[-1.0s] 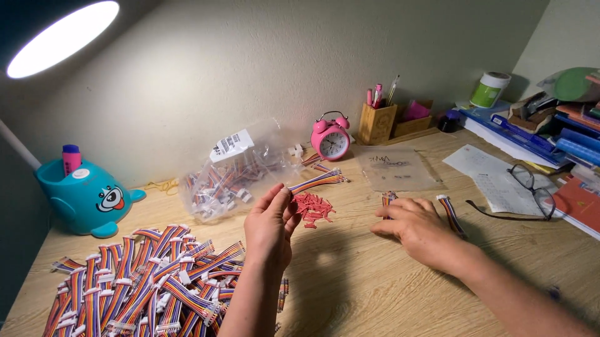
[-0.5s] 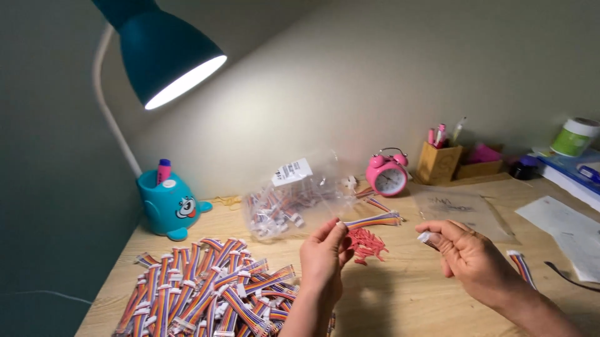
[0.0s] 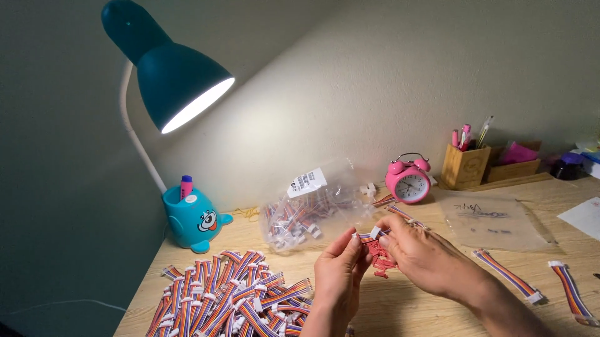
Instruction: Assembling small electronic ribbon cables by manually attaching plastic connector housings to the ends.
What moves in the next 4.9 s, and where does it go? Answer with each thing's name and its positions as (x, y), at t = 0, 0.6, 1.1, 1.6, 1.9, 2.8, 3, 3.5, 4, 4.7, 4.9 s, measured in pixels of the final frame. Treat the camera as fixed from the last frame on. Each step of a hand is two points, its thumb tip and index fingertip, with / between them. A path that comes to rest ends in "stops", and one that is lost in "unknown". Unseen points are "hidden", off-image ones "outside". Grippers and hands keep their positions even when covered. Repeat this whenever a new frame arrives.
multicolored ribbon cable: (367, 238) (369, 242) (368, 242) (378, 247) (385, 244) (376, 244) (374, 244) stops
ribbon cable with white connector: (379, 234) (380, 243) (377, 245) (388, 248) (390, 235) (393, 238) (389, 240) (386, 238) (385, 243) (388, 234) (385, 237)
left hand: (358, 241)/(354, 229) (368, 244)/(368, 236) (366, 244)/(368, 236) (373, 241)/(371, 239) (369, 241)/(368, 237) (370, 240)/(372, 236) (369, 241)/(373, 236) (364, 243)/(363, 236) (366, 245)/(371, 239) (355, 246)/(355, 241) (358, 248)/(358, 242)
right hand: (382, 238)/(379, 234) (384, 241)/(390, 251) (385, 242)/(390, 253) (388, 246)/(393, 254) (386, 251)/(387, 234) (378, 251)/(365, 241) (376, 252)/(364, 241) (371, 252)/(369, 242) (371, 252)/(369, 246) (387, 241)/(392, 239) (372, 254)/(372, 236)

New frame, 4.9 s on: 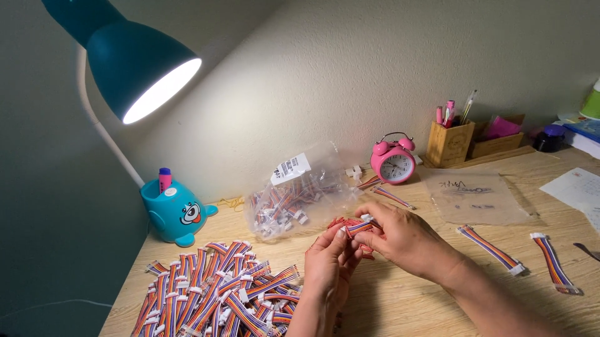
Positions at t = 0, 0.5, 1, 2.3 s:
left hand: (344, 232)/(344, 226) (349, 230)/(351, 225) (350, 229)/(353, 224) (351, 230)/(356, 224)

